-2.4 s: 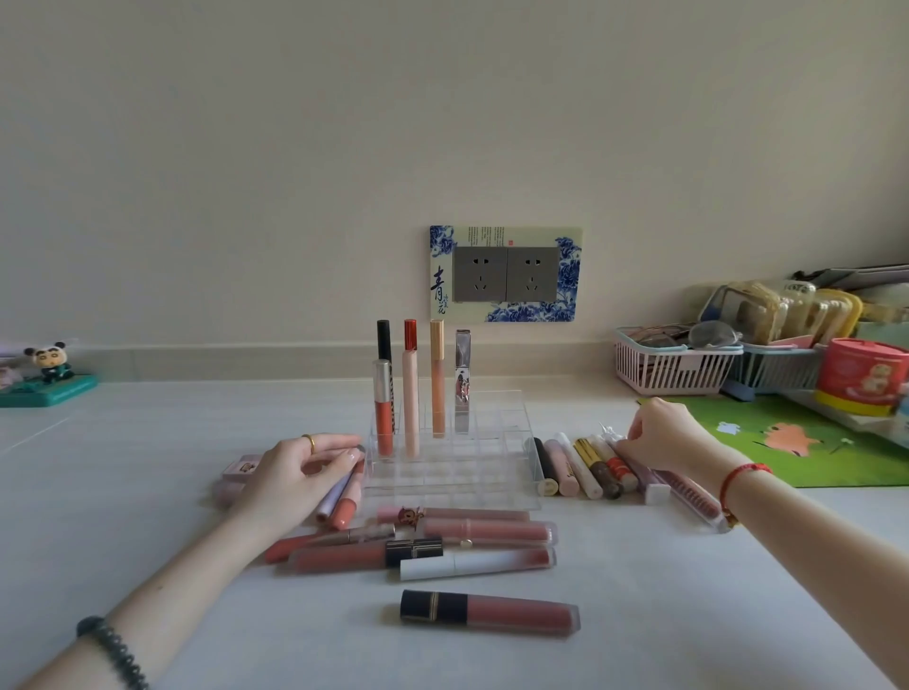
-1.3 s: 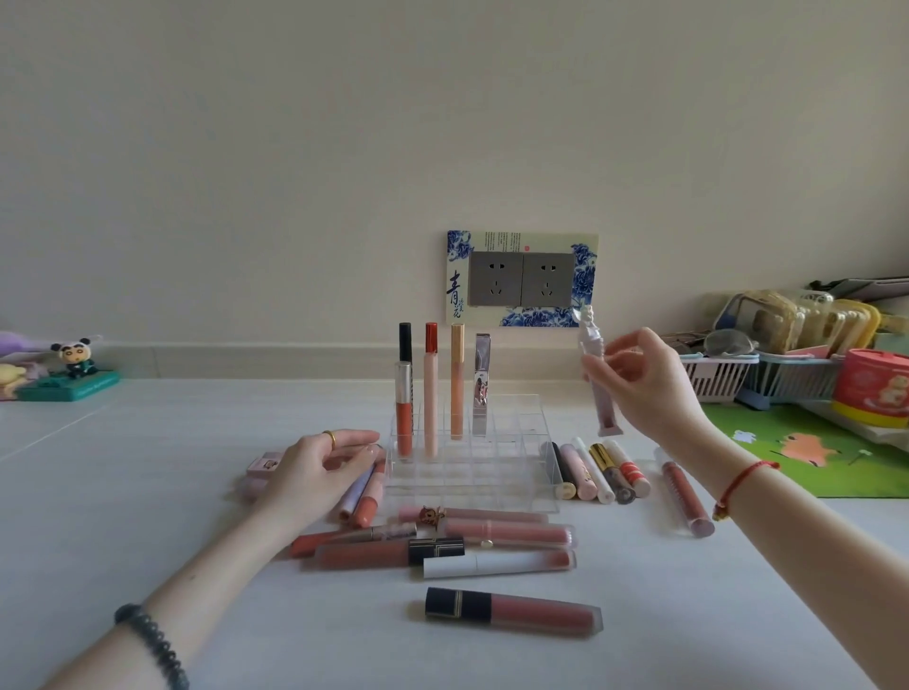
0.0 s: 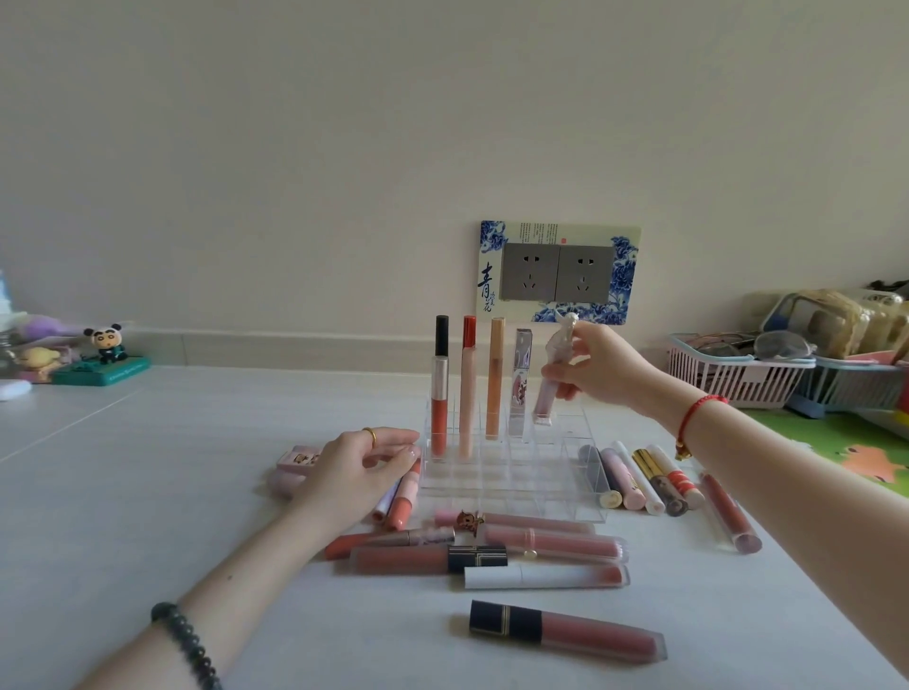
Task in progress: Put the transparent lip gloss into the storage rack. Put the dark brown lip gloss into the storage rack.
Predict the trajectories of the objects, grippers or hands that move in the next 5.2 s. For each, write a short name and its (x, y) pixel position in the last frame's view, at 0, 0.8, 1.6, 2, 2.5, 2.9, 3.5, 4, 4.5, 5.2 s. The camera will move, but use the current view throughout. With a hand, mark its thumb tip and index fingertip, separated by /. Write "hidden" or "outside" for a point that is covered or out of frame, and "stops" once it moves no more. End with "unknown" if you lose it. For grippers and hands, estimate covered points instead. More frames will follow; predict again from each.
dark brown lip gloss with black cap: (428, 561) (428, 561) (428, 561) (428, 561) (428, 561) (432, 560) (466, 480) (502, 453) (502, 365) (495, 402)
left hand: (414, 449)/(423, 437) (414, 447)/(422, 435) (406, 431)/(417, 436) (472, 493)/(473, 511) (400, 479)/(400, 498) (456, 591)/(449, 543) (476, 494)/(475, 487) (506, 459)/(512, 447) (417, 437)/(414, 424) (434, 460)/(423, 427)
right hand: (545, 367)/(549, 354) (530, 394)/(541, 369) (573, 390)/(583, 344) (531, 541)/(527, 525) (520, 582)/(513, 556) (518, 584)/(511, 557) (516, 558)/(503, 516) (494, 470)/(490, 443) (500, 364)/(497, 352) (490, 398)/(491, 389)

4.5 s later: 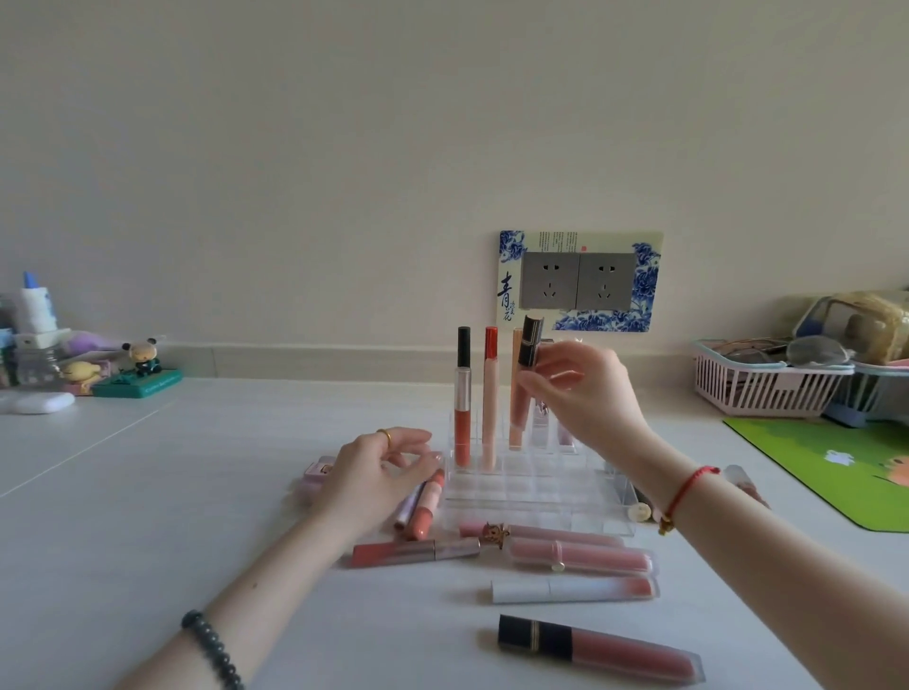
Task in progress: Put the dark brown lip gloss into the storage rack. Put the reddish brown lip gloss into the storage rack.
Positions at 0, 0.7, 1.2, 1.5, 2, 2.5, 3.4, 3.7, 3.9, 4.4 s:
dark brown lip gloss with black cap: (524, 376) (515, 413) stops
reddish brown lip gloss with frosted cap: (744, 485) (744, 485) (744, 485) (744, 485) (744, 485) (775, 518) (632, 388) (558, 381) (551, 399) (550, 413)
left hand: (440, 449)/(436, 435) (457, 472)/(445, 438) (456, 472)/(444, 437) (457, 475)/(445, 437) (454, 482)/(446, 446) (452, 488)/(447, 452) (452, 483)/(443, 447) stops
right hand: (522, 375)/(519, 363) (512, 409)/(513, 399) (514, 410)/(512, 405) (522, 411)/(526, 395) (730, 461)/(731, 444) (738, 495)/(787, 518) (615, 395)/(616, 386) (548, 383)/(551, 376) (543, 400)/(544, 396) (541, 413)/(538, 413)

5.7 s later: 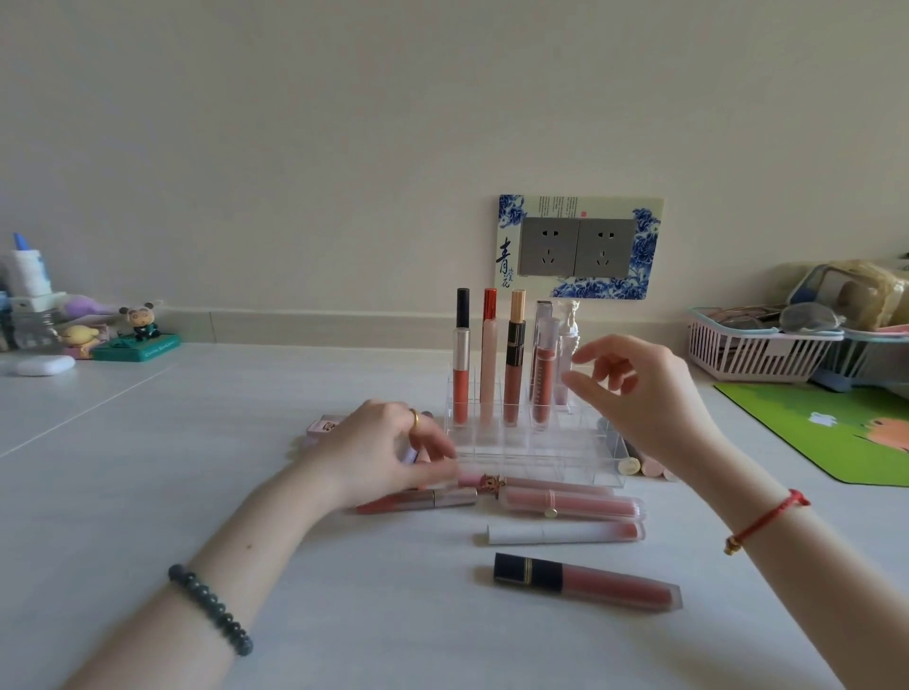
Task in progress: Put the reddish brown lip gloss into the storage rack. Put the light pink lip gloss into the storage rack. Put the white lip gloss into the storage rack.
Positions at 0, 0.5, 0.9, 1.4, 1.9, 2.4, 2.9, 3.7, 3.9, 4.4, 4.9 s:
light pink lip gloss with metallic cap: (416, 501) (430, 501) (440, 440) (463, 384) (459, 369) (459, 381) (461, 402) stops
left hand: (469, 469)/(460, 458) (477, 500)/(473, 476) (475, 405)/(462, 403) (444, 353)/(458, 348) (468, 364)/(463, 356) (467, 375)/(462, 367) (466, 396)/(462, 388) (427, 374)/(427, 375) (393, 383)/(393, 380) (430, 420)/(431, 425) (533, 549)/(534, 509)
right hand: (565, 374)/(569, 359) (539, 412)/(540, 404) (519, 427)/(515, 408) (469, 424)/(461, 405) (453, 386)/(450, 386) (457, 385)/(454, 390) (455, 404)/(457, 395) (475, 398)/(480, 378) (500, 399)/(500, 384) (561, 466)/(557, 454) (556, 532)/(547, 515)

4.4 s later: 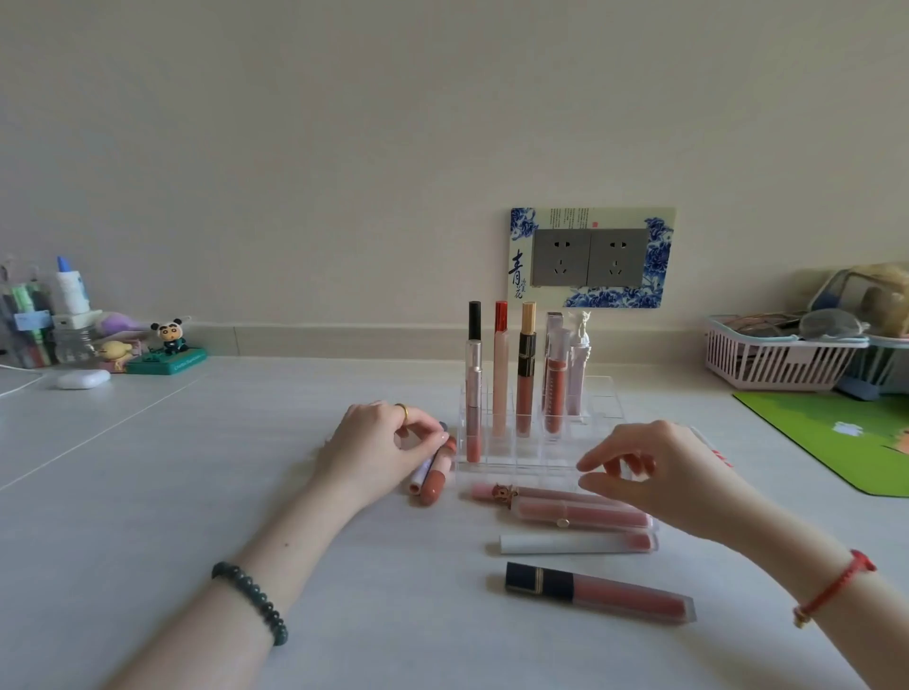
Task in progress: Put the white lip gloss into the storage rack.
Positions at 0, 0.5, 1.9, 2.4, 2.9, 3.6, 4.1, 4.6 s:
white lip gloss with pink tip: (577, 543) (573, 542) (525, 369) (504, 402) (500, 402) (501, 402) (509, 382) (626, 339)
left hand: (444, 431)/(445, 436) (546, 559)/(547, 520) (433, 392)/(439, 388) (420, 387)/(427, 386) (419, 389)/(426, 386) (425, 391)/(429, 393) (425, 396)/(432, 398) (442, 413)/(436, 421)
right hand: (574, 477)/(569, 465) (568, 543)/(560, 526) (521, 369)/(520, 374) (498, 400)/(499, 401) (496, 401)/(499, 400) (496, 408)/(500, 402) (505, 393)/(503, 396) (621, 348)/(618, 344)

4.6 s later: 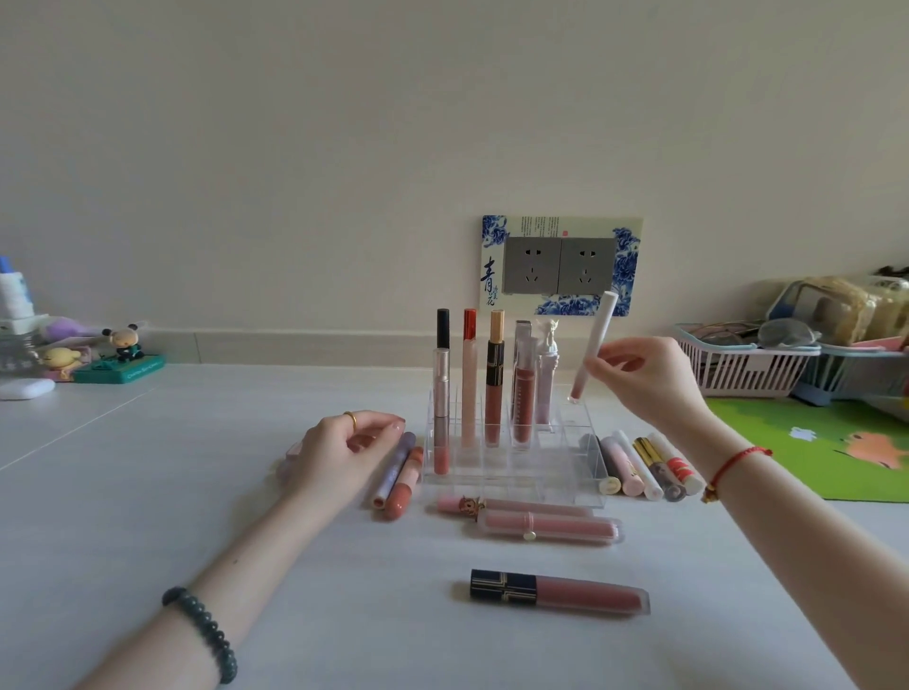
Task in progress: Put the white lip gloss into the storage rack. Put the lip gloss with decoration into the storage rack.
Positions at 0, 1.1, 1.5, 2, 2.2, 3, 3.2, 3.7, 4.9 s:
white lip gloss with pink tip: (592, 347) (571, 373) stops
pink lip gloss with gold decoration: (513, 508) (513, 508) (513, 508) (513, 508) (513, 508) (512, 504) (515, 491) (580, 353) (549, 384)
left hand: (406, 424)/(401, 431) (400, 425)/(403, 428) (400, 426)/(405, 428) (423, 437)/(421, 454) (467, 511)/(470, 497) (477, 510)/(474, 503) (489, 492)/(492, 476) (434, 446)/(435, 471) (436, 447)/(436, 469)
right hand: (587, 356)/(584, 352) (568, 378)/(569, 381) (565, 382)/(570, 382) (556, 404)/(556, 400) (507, 479)/(501, 463) (497, 504)/(484, 479) (500, 494)/(486, 478) (573, 356)/(569, 342) (545, 394)/(545, 379)

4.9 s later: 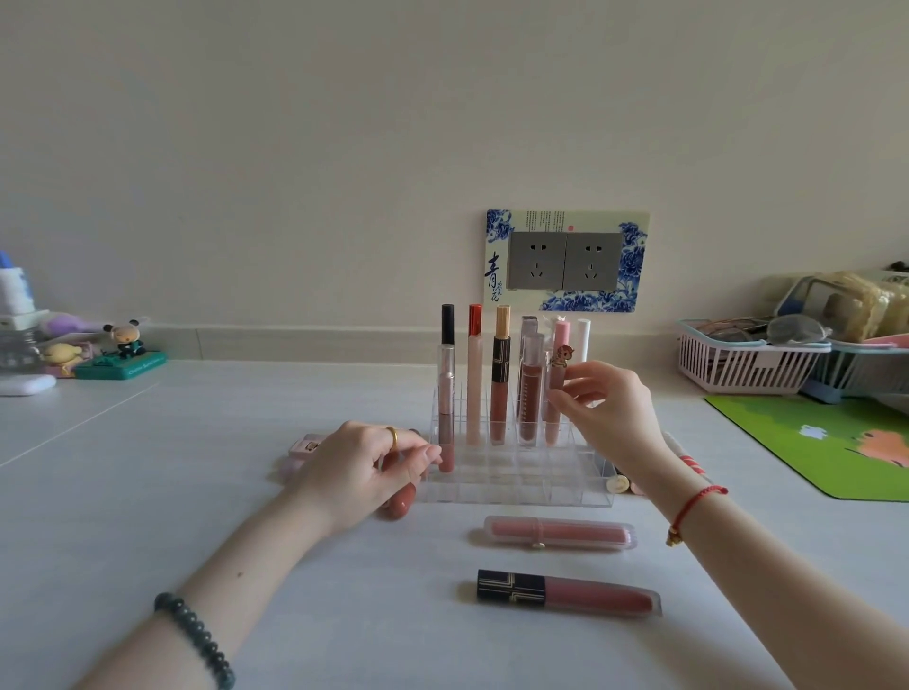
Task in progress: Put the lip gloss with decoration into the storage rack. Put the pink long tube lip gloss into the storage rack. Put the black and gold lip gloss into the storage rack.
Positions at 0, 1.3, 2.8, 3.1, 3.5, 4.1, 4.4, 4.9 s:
pink long tube lip gloss with pearl: (560, 534) (550, 537) (591, 390) stops
mauve lip gloss with black and gold cap: (568, 593) (568, 593) (568, 593) (568, 593) (568, 593) (564, 582) (542, 495) (495, 376)
left hand: (441, 445)/(441, 468) (517, 526)/(517, 492) (485, 492)/(493, 492) (487, 493)/(492, 497) (519, 581)/(521, 523) (520, 574)/(520, 549) (479, 460)/(482, 454) (390, 414)/(398, 429)
right hand: (551, 391)/(551, 376) (536, 532)/(525, 514) (585, 390)/(580, 380) (584, 391)/(576, 384) (616, 385)/(611, 369) (532, 599)/(519, 569) (525, 497)/(517, 483) (489, 372)/(489, 364)

